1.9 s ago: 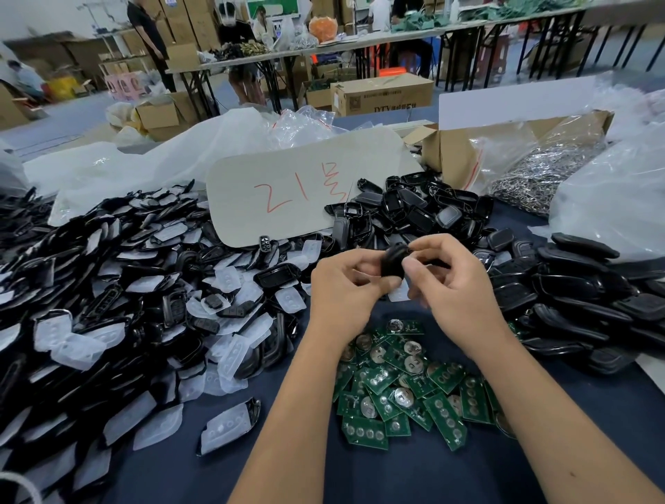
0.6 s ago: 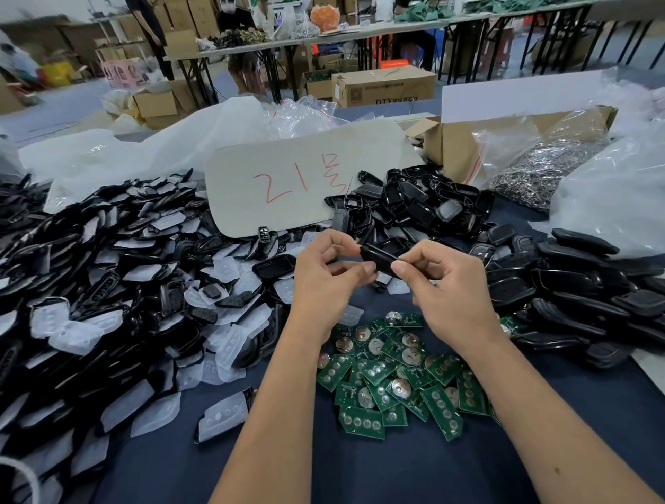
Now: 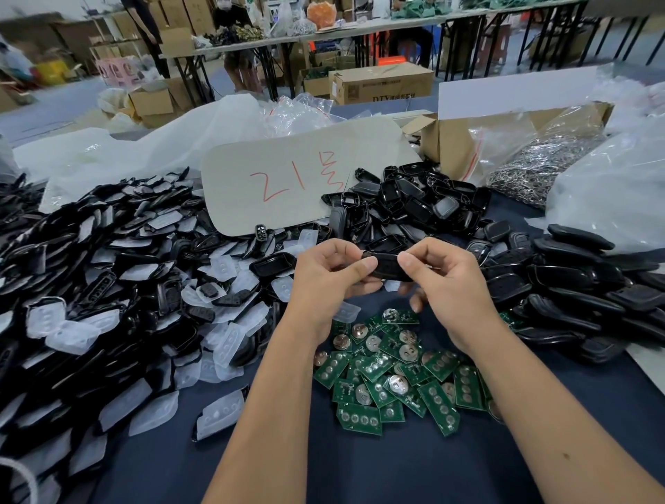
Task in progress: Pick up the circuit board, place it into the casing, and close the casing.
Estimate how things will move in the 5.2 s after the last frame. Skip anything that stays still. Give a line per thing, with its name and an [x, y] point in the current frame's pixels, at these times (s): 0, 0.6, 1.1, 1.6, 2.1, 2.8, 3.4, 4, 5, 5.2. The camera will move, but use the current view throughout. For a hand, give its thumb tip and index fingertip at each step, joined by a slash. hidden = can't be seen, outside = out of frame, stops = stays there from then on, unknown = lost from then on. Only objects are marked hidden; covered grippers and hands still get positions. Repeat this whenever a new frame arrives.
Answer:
black key fob: [387, 266] [384, 267] [475, 246] [544, 241] hidden hidden hidden hidden hidden hidden
black key fob casing: hidden hidden hidden hidden hidden [340, 257] [335, 251] [359, 252] [386, 259] [386, 255]
green circuit board: [399, 317] [399, 317] [399, 317] [399, 317] [399, 317] [399, 317] [413, 321] [388, 245] [392, 259] [387, 258]
left hand: [370, 263]/[361, 262] [359, 254]/[363, 262] [449, 249]/[450, 233] [499, 249]/[511, 236] [345, 257]/[359, 244] [339, 235]/[356, 246] [330, 247]/[334, 238] [348, 249]/[343, 256] [378, 260]/[370, 260] [374, 257]/[366, 255]
right hand: [401, 254]/[402, 268] [380, 281]/[385, 255] [463, 256]/[477, 238] [520, 248]/[528, 226] [415, 252]/[396, 236] [357, 265]/[350, 256] [391, 313]/[390, 300] [399, 245]/[406, 240] [392, 250]/[405, 247] [387, 247]/[406, 245]

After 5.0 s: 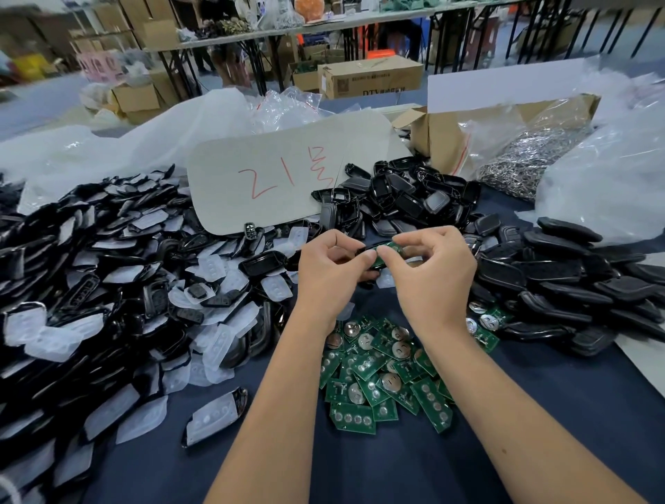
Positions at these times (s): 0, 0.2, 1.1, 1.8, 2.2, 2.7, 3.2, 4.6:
black key fob casing: [376, 255] [376, 251] [335, 236] [332, 271] [383, 239] [389, 245] [391, 245] [342, 254]
green circuit board: [382, 255] [377, 254] [339, 239] [338, 274] hidden hidden hidden [345, 257]
black casing cover with button pad: [371, 265] [371, 265] [371, 265] [372, 270] [386, 234] [391, 242] [394, 242] [385, 244]
left hand: [368, 256]/[361, 256] [365, 253]/[357, 251] [338, 236]/[339, 222] [332, 258]/[329, 246] [367, 248]/[369, 238] [373, 251]/[378, 238] [378, 253]/[387, 254] [345, 241]/[331, 238]
right hand: [382, 245]/[395, 242] [378, 243]/[397, 241] [394, 257]/[380, 240] [375, 272]/[366, 262] [391, 239]/[386, 234] [399, 247]/[397, 223] [402, 246]/[401, 225] [393, 238]/[379, 233]

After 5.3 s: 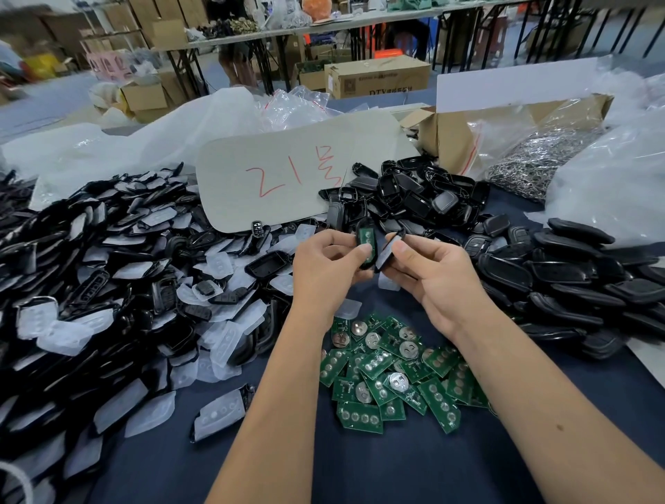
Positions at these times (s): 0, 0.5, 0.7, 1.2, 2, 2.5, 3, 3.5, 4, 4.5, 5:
black key fob casing: [366, 246] [391, 251] [389, 253] [388, 257] [389, 254] [382, 252] [381, 256] [384, 249] [385, 247] [383, 247] [378, 242]
left hand: [366, 248]/[360, 245] [391, 269]/[396, 251] [385, 269]/[390, 253] [384, 269]/[377, 257] [382, 263]/[381, 251] [357, 248]/[370, 244] [356, 240]/[369, 247] [373, 254]/[376, 242] [375, 248]/[379, 233] [364, 241]/[370, 241] [375, 261]/[373, 227]
right hand: [395, 246]/[385, 242] [388, 239]/[394, 248] [392, 239]/[398, 243] [399, 249]/[390, 242] [403, 249]/[396, 245] [382, 268]/[383, 240] [380, 272]/[381, 241] [394, 247]/[388, 230] [397, 249]/[391, 238] [384, 260]/[387, 226] [391, 254]/[388, 232]

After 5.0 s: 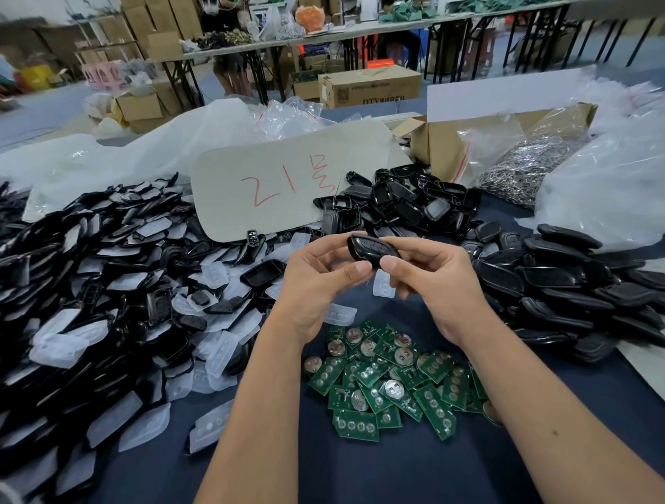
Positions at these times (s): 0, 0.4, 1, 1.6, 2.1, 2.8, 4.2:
black key fob casing: [372, 250] [377, 256] [379, 255] [385, 254] [388, 257] [386, 254] [390, 264]
black casing cover with button pad: [372, 250] [377, 256] [379, 255] [385, 254] [388, 257] [386, 254] [390, 264]
left hand: [369, 269]/[367, 235] [361, 253]/[366, 241] [371, 254]/[373, 241] [376, 257]/[375, 245] [378, 255]/[378, 253] [374, 253]/[376, 250] [373, 278]/[377, 261]
right hand: [384, 261]/[381, 240] [376, 271]/[381, 238] [392, 246]/[387, 240] [396, 250]/[390, 243] [399, 248]/[390, 244] [399, 253]/[386, 244] [375, 277]/[377, 258]

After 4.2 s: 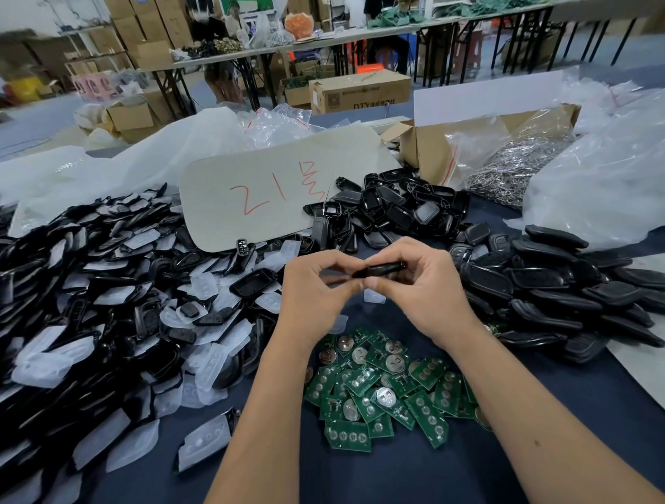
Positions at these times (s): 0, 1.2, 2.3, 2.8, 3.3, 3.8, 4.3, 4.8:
black key fob casing: [379, 270] [369, 259] [376, 261] [375, 260] [373, 258] [438, 251] [536, 245] [532, 274]
black casing cover with button pad: [379, 270] [369, 259] [376, 261] [375, 260] [373, 258] [438, 251] [536, 245] [532, 274]
left hand: [364, 284]/[366, 267] [376, 281]/[370, 248] [361, 263]/[362, 253] [366, 264]/[363, 254] [363, 264]/[357, 258] [429, 246]/[420, 237] [519, 239]/[502, 246] [389, 245]/[400, 249]
right hand: [365, 283]/[366, 265] [371, 266]/[374, 249] [389, 243]/[383, 264] [391, 244]/[385, 260] [390, 245]/[384, 263] [438, 275]/[441, 241] [532, 247]/[536, 226] [427, 250]/[405, 238]

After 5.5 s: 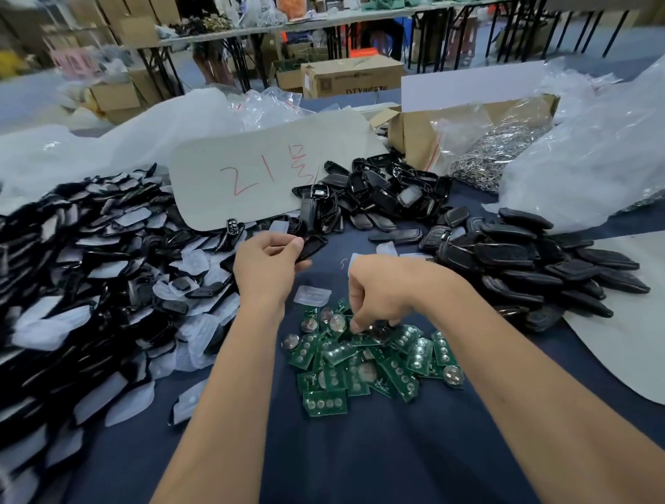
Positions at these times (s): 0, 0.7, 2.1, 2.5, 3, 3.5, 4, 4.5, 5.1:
black key fob casing: [309, 246] [321, 257] [333, 259] [331, 253] [241, 233] [22, 268] [16, 251] [203, 225] [339, 259]
green circuit board: [364, 335] [332, 253] [336, 261] [333, 256] [244, 236] [234, 234] [224, 232] [215, 230] hidden
black casing cover with button pad: hidden hidden hidden hidden hidden hidden hidden [254, 206] [345, 258]
left hand: [295, 243]/[296, 245] [317, 264]/[326, 248] [327, 264]/[330, 251] [321, 260]/[322, 247] [239, 235]/[235, 232] [33, 267]/[27, 292] [16, 252]/[28, 267] [200, 211]/[182, 208] [335, 246]/[343, 247]
right hand: [352, 324]/[370, 313] [341, 255]/[343, 247] [339, 261]/[350, 255] [336, 255]/[342, 248] [254, 234]/[257, 234] [112, 243]/[122, 246] [113, 259]/[121, 250] [259, 208]/[260, 212] [348, 250]/[345, 241]

